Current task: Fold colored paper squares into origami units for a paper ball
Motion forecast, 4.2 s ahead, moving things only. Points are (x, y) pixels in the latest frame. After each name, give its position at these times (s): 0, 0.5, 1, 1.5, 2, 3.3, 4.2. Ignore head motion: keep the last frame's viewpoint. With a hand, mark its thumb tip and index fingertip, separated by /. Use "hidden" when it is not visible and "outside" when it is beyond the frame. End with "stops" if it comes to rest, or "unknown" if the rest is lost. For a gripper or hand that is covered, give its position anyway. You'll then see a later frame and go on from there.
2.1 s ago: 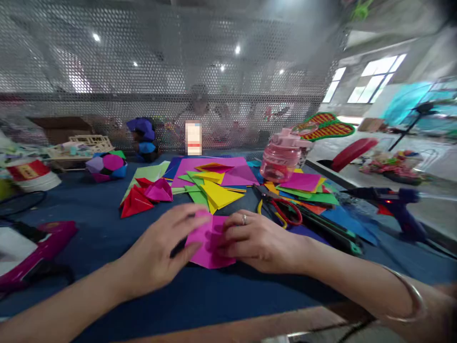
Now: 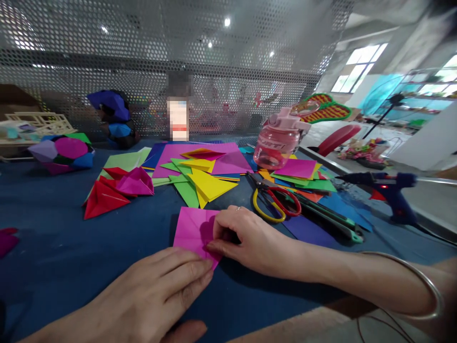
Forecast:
magenta origami paper: (198, 238) (198, 237) (200, 239) (202, 238) (204, 238) (204, 242) (209, 237)
left hand: (202, 314)/(219, 279) (202, 313)/(228, 280) (199, 309)/(218, 277) (199, 307)/(220, 277) (197, 300)/(225, 279) (169, 256)/(200, 264) (204, 249)/(199, 259)
right hand: (209, 244)/(219, 244) (212, 243)/(222, 244) (219, 241)/(210, 218) (230, 233)/(212, 216) (241, 220)/(219, 222) (246, 266)/(217, 283) (243, 268)/(215, 285)

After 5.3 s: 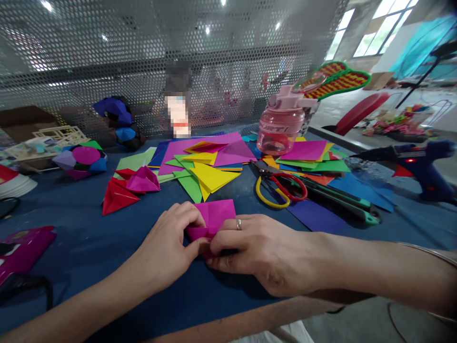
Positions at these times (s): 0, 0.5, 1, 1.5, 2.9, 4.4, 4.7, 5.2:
magenta origami paper: (211, 224) (208, 226) (207, 227) (207, 226) (207, 227) (212, 234) (208, 235) (206, 236)
left hand: (200, 237)/(200, 235) (206, 233)/(196, 226) (204, 224)/(183, 216) (191, 222)/(179, 211) (205, 270)/(216, 247) (194, 281)/(220, 274) (195, 284)/(220, 275) (195, 282)/(220, 271)
right hand: (232, 265)/(210, 270) (243, 264)/(208, 269) (243, 262)/(207, 268) (244, 263)/(207, 269) (245, 223)/(217, 234) (226, 248)/(228, 251) (214, 240)/(221, 240) (215, 242)/(219, 238)

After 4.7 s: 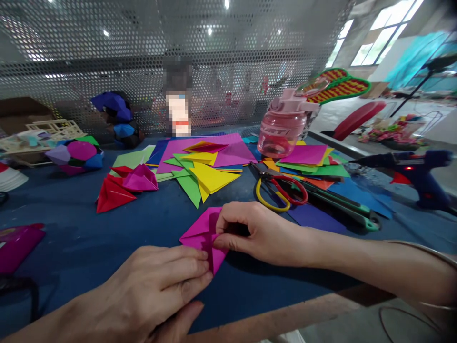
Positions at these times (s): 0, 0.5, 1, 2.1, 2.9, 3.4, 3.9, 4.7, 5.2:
magenta origami paper: (208, 237) (205, 238) (205, 235) (212, 235) (222, 239) (221, 235) (214, 252) (199, 241) (200, 241)
left hand: (193, 290)/(220, 280) (193, 288)/(220, 276) (209, 301)/(226, 269) (207, 304)/(228, 276) (211, 285)/(215, 272) (190, 251)/(203, 245) (185, 254)/(205, 253) (194, 285)/(205, 290) unknown
right hand: (213, 243)/(220, 243) (214, 245)/(218, 241) (215, 245)/(218, 237) (215, 260)/(215, 216) (241, 214)/(224, 205) (251, 226)/(222, 225) (241, 256)/(224, 266) (210, 246)/(220, 249) (214, 242)/(222, 247)

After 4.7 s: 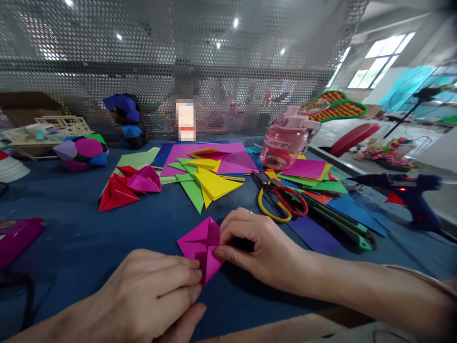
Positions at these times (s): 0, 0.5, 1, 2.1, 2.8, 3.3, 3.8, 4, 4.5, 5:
right hand: (214, 252)/(223, 256) (217, 249)/(225, 254) (217, 249)/(227, 254) (214, 259)/(224, 248) (216, 257)/(224, 233) (218, 255)/(224, 234) (209, 275)/(219, 231) (210, 269)/(218, 227) (222, 254)/(219, 228) (228, 237)/(217, 228)

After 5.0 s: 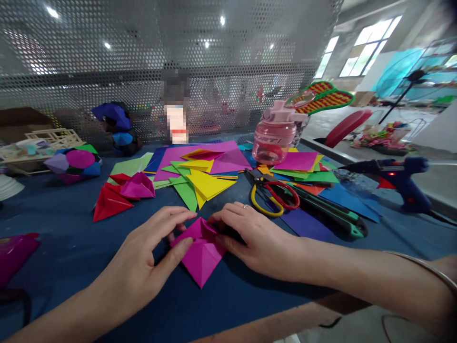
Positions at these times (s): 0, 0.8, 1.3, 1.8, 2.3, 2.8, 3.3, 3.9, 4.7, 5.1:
magenta origami paper: (201, 251) (172, 207) (182, 214) (174, 228) (164, 236) (181, 204) (180, 208) (181, 209) (187, 210) (189, 211)
left hand: (188, 238)/(196, 216) (163, 200)/(164, 199) (170, 217)/(168, 205) (163, 224)/(174, 205) (155, 205)/(162, 214) (168, 211)/(175, 202) (166, 218)/(171, 197) (169, 219)/(156, 185) (167, 227)/(173, 210) (170, 231)/(177, 206)
right hand: (220, 236)/(210, 228) (164, 223)/(175, 203) (174, 226)/(176, 228) (186, 242)/(190, 250) (188, 234)/(204, 244) (196, 212)/(209, 226) (188, 220)/(194, 226) (184, 222)/(194, 232) (188, 219)/(198, 226) (193, 222)/(197, 225)

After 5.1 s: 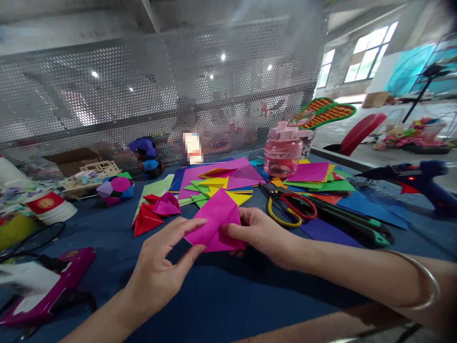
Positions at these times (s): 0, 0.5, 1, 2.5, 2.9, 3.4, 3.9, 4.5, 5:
magenta origami paper: (216, 223) (217, 228) (218, 229) (215, 238) (215, 239) (208, 234) (210, 228) (205, 248) (195, 245)
left hand: (202, 241)/(206, 219) (200, 240)/(204, 219) (197, 241)/(205, 231) (197, 241)/(198, 238) (218, 250)/(208, 264) (216, 241)/(207, 270) (215, 243)/(208, 267) (209, 244)/(210, 235) (205, 234)/(203, 233)
right hand: (221, 232)/(224, 235) (224, 243)/(229, 246) (220, 242)/(226, 247) (225, 244)/(220, 243) (224, 239)/(214, 238) (216, 244)/(218, 243) (218, 235)/(220, 235) (218, 246)/(205, 247) (221, 247)/(203, 239)

